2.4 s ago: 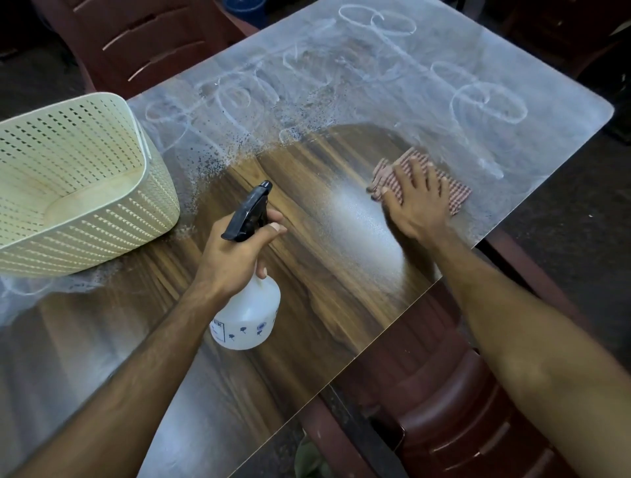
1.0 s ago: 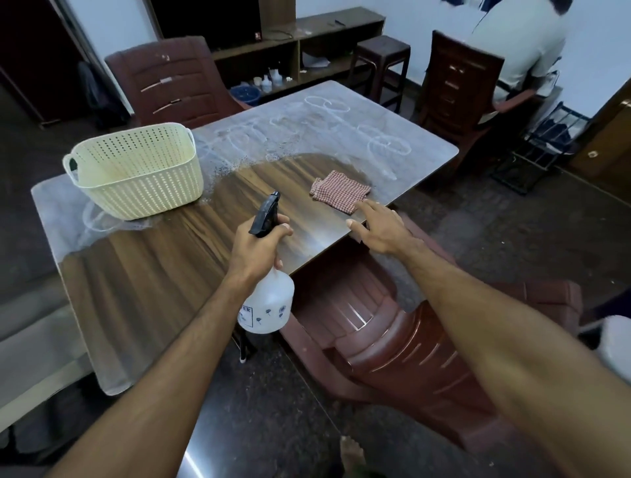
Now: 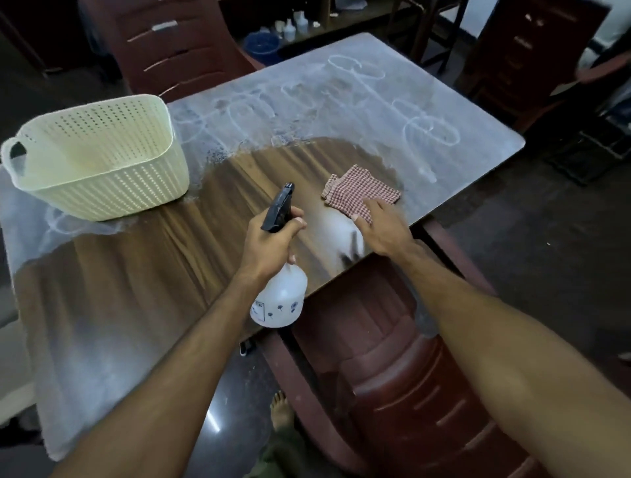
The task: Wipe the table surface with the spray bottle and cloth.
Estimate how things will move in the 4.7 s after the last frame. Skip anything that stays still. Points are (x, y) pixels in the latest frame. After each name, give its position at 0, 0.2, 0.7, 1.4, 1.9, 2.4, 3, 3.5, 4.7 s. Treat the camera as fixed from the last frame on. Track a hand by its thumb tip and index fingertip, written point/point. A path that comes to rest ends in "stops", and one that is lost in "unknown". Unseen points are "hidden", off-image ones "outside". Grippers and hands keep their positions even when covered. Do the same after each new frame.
white spray bottle with black nozzle: (279, 276) (265, 241) (260, 227) (287, 242) (367, 331) (416, 363) (539, 341) (547, 289) (530, 204)
red checkered cloth: (360, 192) (358, 190) (366, 193) (376, 190) (445, 254) (511, 300) (575, 262) (577, 224) (506, 133)
left hand: (299, 220)/(301, 218) (289, 193)/(291, 191) (284, 185)/(286, 183) (312, 191)/(313, 189) (400, 258)/(398, 255) (460, 291)/(453, 286) (568, 269)/(560, 268) (557, 225)/(550, 225) (510, 154)/(503, 162)
right hand: (355, 215)/(366, 198) (342, 200)/(356, 184) (334, 191)/(343, 179) (368, 167)/(360, 167) (447, 239)/(437, 244) (524, 286)/(518, 297) (614, 247)/(588, 251) (603, 204)/(583, 207) (523, 103)/(509, 116)

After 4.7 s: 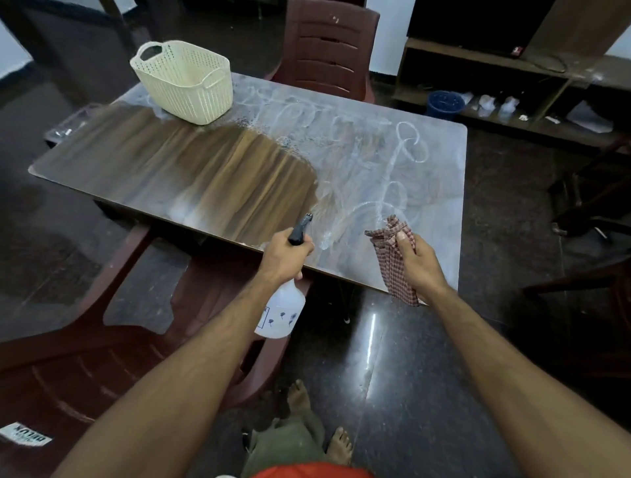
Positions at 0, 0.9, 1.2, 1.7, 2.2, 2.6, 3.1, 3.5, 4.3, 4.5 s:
white spray bottle with black nozzle: (284, 293) (282, 252) (289, 247) (305, 237) (308, 316) (298, 319) (263, 299) (245, 288) (248, 258) (258, 250)
red checkered cloth: (393, 259) (379, 203) (369, 194) (383, 190) (357, 179) (342, 216) (315, 234) (314, 237) (324, 201) (307, 220)
left hand: (309, 243)/(307, 247) (303, 217)/(304, 221) (306, 209)/(306, 212) (312, 195)/(313, 200) (312, 275)/(314, 276) (299, 275)/(299, 274) (258, 256)/(258, 253) (243, 244)/(241, 242) (253, 214)/(251, 216) (263, 209)/(260, 208)
right hand: (398, 233)/(389, 238) (378, 178)/(372, 185) (366, 172)/(360, 177) (380, 169)/(374, 178) (355, 159)/(348, 164) (347, 216)/(339, 213) (308, 256)/(295, 244) (308, 257)/(295, 243) (309, 212)/(307, 199) (295, 236)/(288, 222)

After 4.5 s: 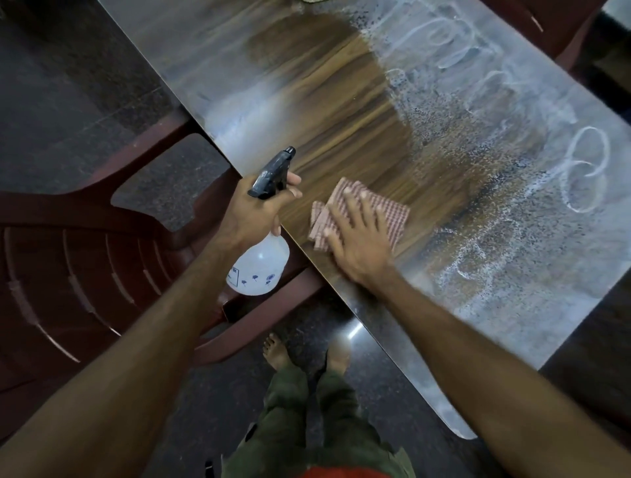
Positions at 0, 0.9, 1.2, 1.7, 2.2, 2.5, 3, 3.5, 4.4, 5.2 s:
white spray bottle with black nozzle: (260, 243) (326, 222) (337, 209) (339, 189) (340, 170) (339, 164) (334, 153) (334, 158) (325, 232) (299, 274)
red checkered cloth: (358, 217) (438, 260) (460, 189) (476, 168) (465, 172) (438, 119) (442, 118) (430, 154) (441, 194) (381, 254)
left hand: (294, 190)/(295, 184) (370, 168)/(367, 166) (380, 156)/(376, 154) (374, 140)/(374, 137) (372, 122)/(370, 120) (370, 118)/(370, 116) (368, 103)/(364, 103) (364, 108)/(363, 106) (357, 180)/(352, 175) (337, 224)/(337, 215)
right hand: (330, 231)/(334, 203) (411, 271)/(417, 240) (428, 192)/(439, 171) (447, 162)/(462, 144) (434, 174)/(446, 154) (408, 116)/(421, 99) (415, 114)/(427, 95) (402, 164)/(406, 141) (411, 201)/(420, 178) (350, 266)/(359, 234)

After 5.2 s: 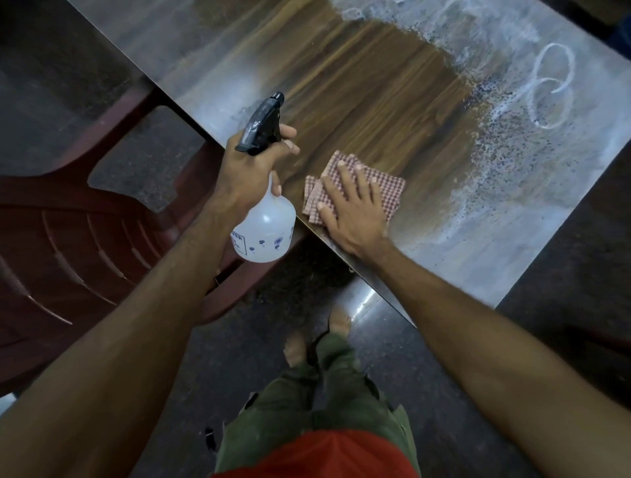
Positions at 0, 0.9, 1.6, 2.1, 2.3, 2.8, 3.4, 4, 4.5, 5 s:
white spray bottle with black nozzle: (264, 202) (277, 231) (327, 238) (374, 239) (386, 224) (388, 194) (344, 259) (324, 310) (318, 338) (308, 341)
red checkered cloth: (353, 190) (416, 253) (414, 255) (419, 260) (417, 259) (423, 254) (490, 248) (494, 210) (491, 214) (496, 239)
left hand: (292, 145)/(293, 139) (313, 177)/(317, 170) (377, 196)/(379, 191) (437, 210)/(424, 215) (452, 194)/(443, 203) (452, 161)/(447, 168) (402, 234)/(400, 235) (383, 283)/(382, 283) (377, 318)/(372, 321) (367, 316)/(365, 321)
right hand: (323, 205)/(329, 174) (383, 262)/(394, 231) (381, 263)/(394, 236) (383, 261)/(395, 234) (382, 262)/(395, 234) (391, 258)/(405, 231) (453, 245)/(473, 222) (465, 204)/(477, 184) (458, 213)/(476, 185) (462, 237)/(482, 208)

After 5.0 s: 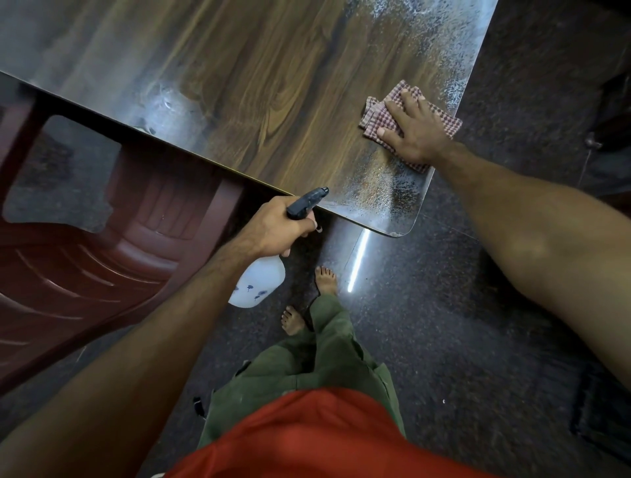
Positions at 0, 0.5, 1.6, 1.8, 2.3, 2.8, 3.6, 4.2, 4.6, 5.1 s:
white spray bottle with black nozzle: (265, 264) (259, 205) (271, 148) (271, 147) (281, 111) (320, 66) (326, 45) (315, 41) (314, 30) (311, 33)
red checkered cloth: (409, 123) (371, 179) (407, 164) (400, 138) (423, 119) (413, 119) (422, 57) (401, 53) (346, 84) (355, 30)
left hand: (312, 223)/(310, 228) (296, 152)/(295, 146) (310, 85)/(313, 82) (308, 83)/(312, 81) (319, 43)/(321, 45) outside outside outside outside outside
right hand: (379, 132)/(390, 102) (339, 196)/(352, 165) (378, 177)/(389, 149) (366, 149)/(382, 124) (394, 127)/(408, 103) (389, 136)/(393, 109) (397, 76)/(401, 50) (379, 73)/(379, 49) (325, 116)/(316, 92) (331, 50)/(332, 26)

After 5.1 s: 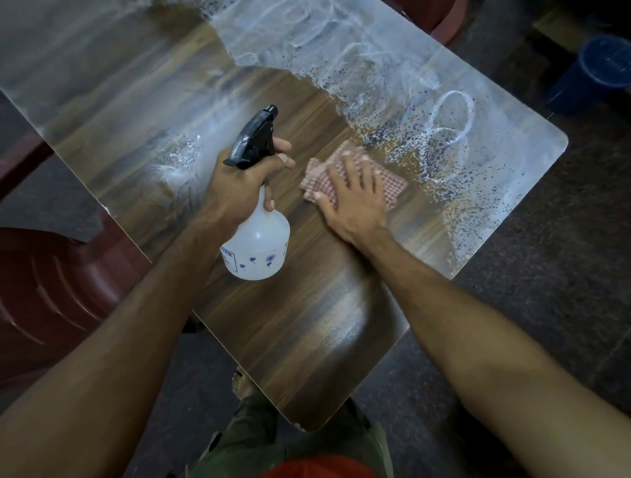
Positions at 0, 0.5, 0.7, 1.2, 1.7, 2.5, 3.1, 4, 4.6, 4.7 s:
white spray bottle with black nozzle: (255, 217) (279, 220) (293, 225) (304, 220) (313, 222) (376, 219) (361, 209) (347, 193) (319, 191) (317, 189)
red checkered cloth: (353, 178) (417, 237) (406, 212) (460, 217) (402, 266) (434, 232) (491, 182) (423, 161) (418, 137) (384, 155)
left hand: (284, 157)/(288, 151) (309, 163)/(313, 158) (327, 169)/(331, 164) (343, 168)/(349, 163) (365, 176)/(369, 173) (426, 173)/(415, 180) (402, 153)/(401, 153) (378, 134)/(377, 131) (344, 134)/(345, 130) (342, 134)/(345, 128)
right hand: (318, 193)/(334, 163) (385, 253)/(398, 219) (371, 223)/(392, 195) (426, 215)/(451, 193) (367, 278)/(384, 249) (402, 246)/(413, 218) (459, 187)/(476, 162) (392, 176)/(403, 147) (384, 144)/(399, 118) (353, 173)/(361, 144)

